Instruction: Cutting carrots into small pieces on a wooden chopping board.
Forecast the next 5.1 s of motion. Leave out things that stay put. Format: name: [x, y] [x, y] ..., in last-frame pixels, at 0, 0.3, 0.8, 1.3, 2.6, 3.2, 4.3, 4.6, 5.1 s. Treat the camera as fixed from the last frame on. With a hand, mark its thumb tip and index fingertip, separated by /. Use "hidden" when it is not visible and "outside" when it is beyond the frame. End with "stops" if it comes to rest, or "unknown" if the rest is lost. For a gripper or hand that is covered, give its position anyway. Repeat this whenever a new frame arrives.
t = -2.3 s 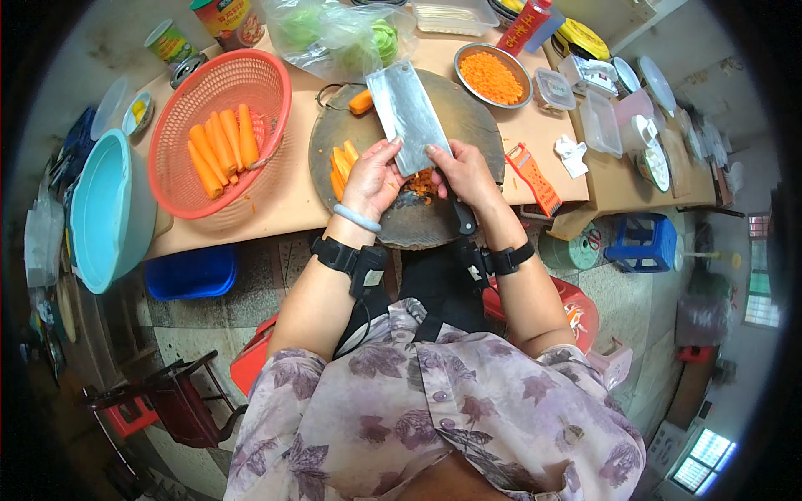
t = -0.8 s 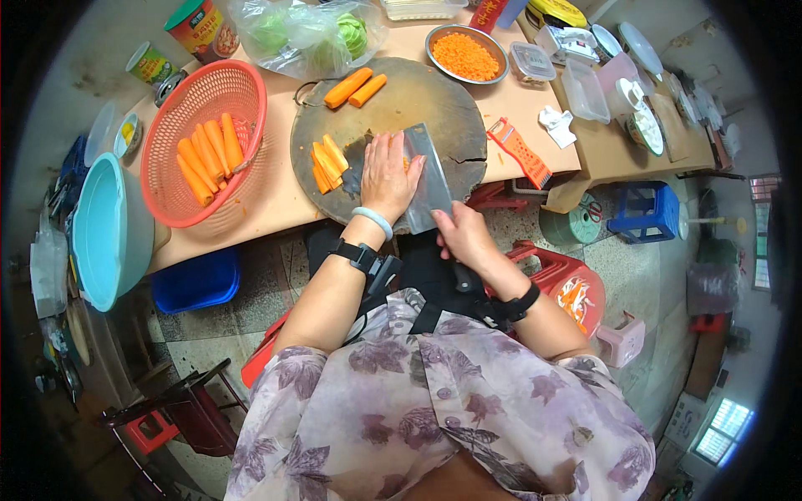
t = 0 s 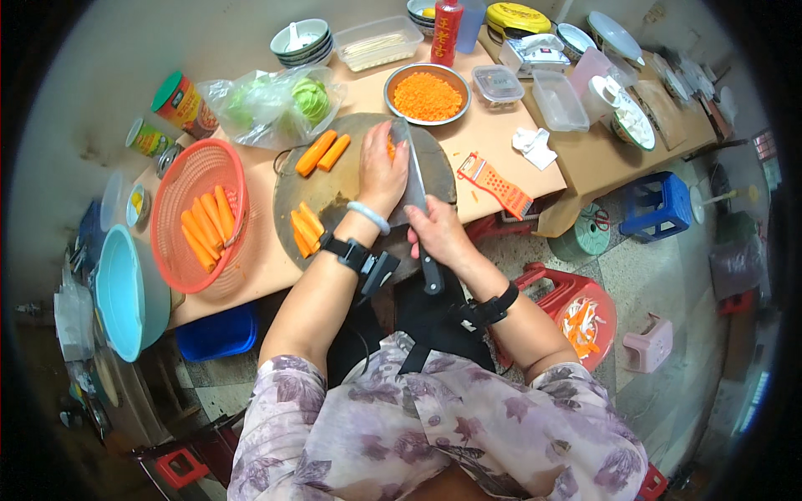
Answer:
steel cleaver with black handle: [411, 182] [451, 131] [476, 135] [490, 163] [482, 188] [387, 229] [379, 211] [375, 211] [355, 204]
handful of diced carrot: [391, 150] [439, 96] hidden hidden hidden hidden hidden hidden hidden
bunch of long carrot slices: [307, 229] [307, 229] [307, 229] [307, 229] [307, 229] [308, 226] [333, 215] [336, 222] [339, 220]
left hand: [402, 144]/[387, 124] [449, 93]/[442, 75] [428, 79]/[425, 72] [413, 86]/[416, 80] [421, 135]/[417, 111] [312, 237]/[297, 220] [361, 237]/[350, 214] [360, 251]/[347, 230] [361, 235]/[347, 212]
right hand: [405, 208]/[411, 219] [448, 145]/[445, 153] [485, 159]/[481, 168] [500, 190]/[495, 195] [497, 221]/[492, 220] [417, 257]/[419, 254] [412, 240]/[418, 233] [410, 237]/[414, 230] [396, 228]/[393, 220]

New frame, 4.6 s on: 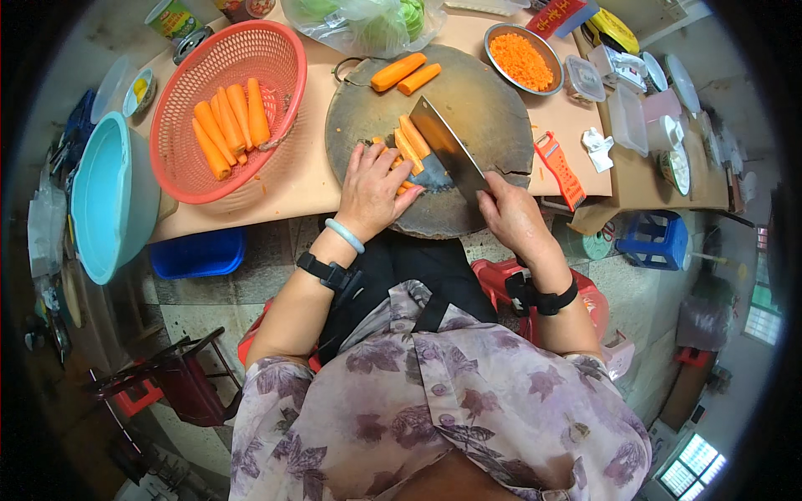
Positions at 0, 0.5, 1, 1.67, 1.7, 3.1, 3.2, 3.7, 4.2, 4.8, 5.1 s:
steel cleaver with black handle: [450, 154] [431, 140] [412, 130] [410, 133] [409, 133] [394, 117] [398, 121] [392, 115] [397, 121] [393, 122] [386, 117]
left hand: [417, 191]/[410, 164] [423, 174]/[414, 145] [421, 171]/[416, 146] [418, 170]/[417, 150] stops
right hand: [481, 193]/[485, 187] [470, 179]/[468, 170] [454, 168]/[454, 159] [452, 162]/[453, 157] [451, 162]/[452, 157] [437, 152]/[447, 149] [440, 156]/[451, 152] [432, 149]/[443, 147] [438, 156]/[446, 154] [436, 154]/[444, 153] [429, 153]/[437, 149]

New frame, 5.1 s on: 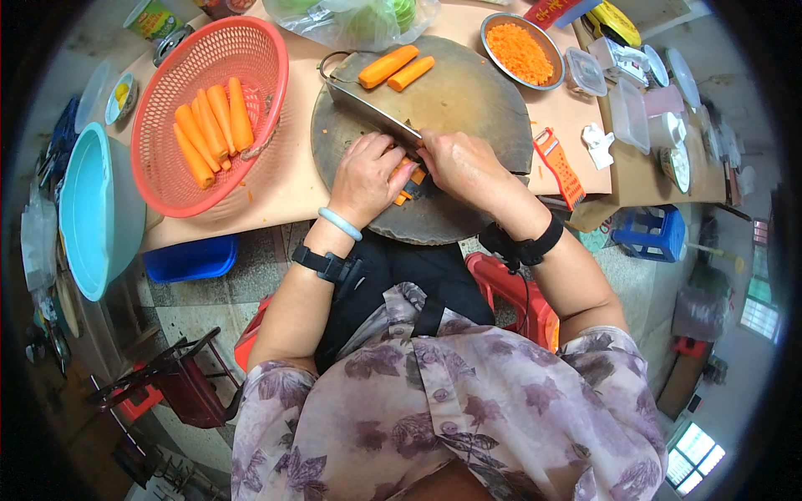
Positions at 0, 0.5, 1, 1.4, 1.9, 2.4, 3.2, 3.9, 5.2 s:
steel cleaver with black handle: [376, 115] [397, 134] [392, 142] [391, 133] [397, 142] [385, 137] [389, 130] [393, 142] [370, 139]
left hand: [409, 166]/[404, 151] [406, 189]/[402, 166] [410, 193]/[409, 169] [410, 192]/[407, 168] [412, 193]/[409, 167] [411, 193]/[408, 169] [409, 191]/[407, 170] [411, 194]/[409, 172] [405, 192]/[401, 176]
right hand: [423, 153]/[431, 149] [440, 169]/[451, 167] [441, 182]/[445, 179] [433, 169]/[442, 166] [440, 180]/[451, 178] [430, 175]/[442, 172] [430, 171]/[437, 166] [437, 183]/[447, 180] [413, 182]/[423, 176]

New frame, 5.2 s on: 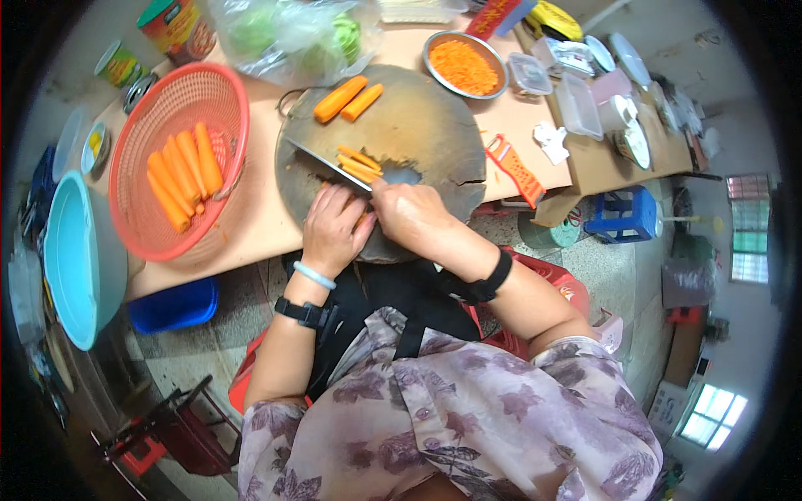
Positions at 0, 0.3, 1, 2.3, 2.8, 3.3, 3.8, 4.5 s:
steel cleaver with black handle: [333, 169] [345, 165] [353, 175] [347, 182] [335, 177] [339, 181] [339, 181] [342, 168]
bunch of long carrot slices: [357, 190] [355, 196] [353, 196] [353, 198] [356, 202] [357, 201] [356, 205] [357, 212]
left hand: [371, 215]/[366, 200] [371, 217]/[366, 201] [369, 229]/[364, 210] [370, 224]/[363, 204] [369, 224]/[362, 205] [367, 222]/[361, 206] [364, 226]/[358, 210] [361, 228]/[353, 208]
right hand: [378, 205]/[387, 198] [383, 197]/[391, 193] [395, 210]/[406, 207] [391, 216]/[402, 210] [380, 208]/[390, 203] [382, 214]/[394, 209] [383, 211]/[394, 207] [381, 203]/[391, 198]

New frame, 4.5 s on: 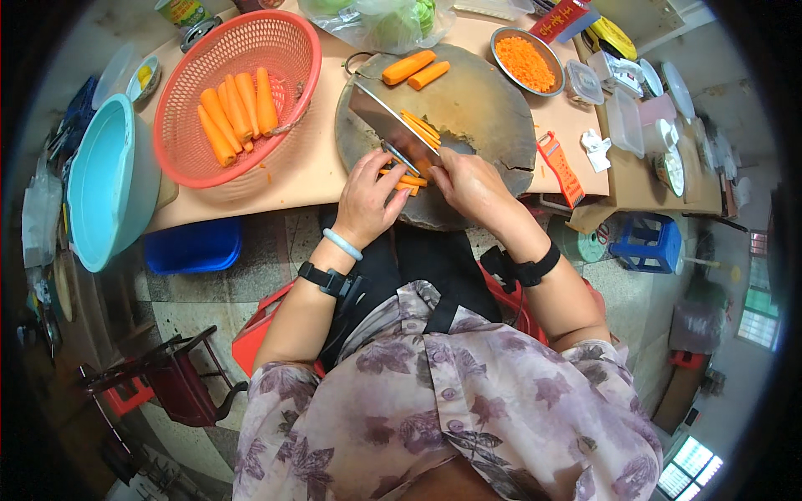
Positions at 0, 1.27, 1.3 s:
steel cleaver with black handle: [397, 130] [408, 153] [408, 153]
bunch of long carrot slices: [405, 175] [415, 156] [415, 156]
left hand: [405, 192]/[402, 170] [422, 197]/[425, 179] [423, 197]/[425, 179]
right hand: [430, 169]/[440, 167] [450, 191]/[460, 187] [450, 191]/[459, 187]

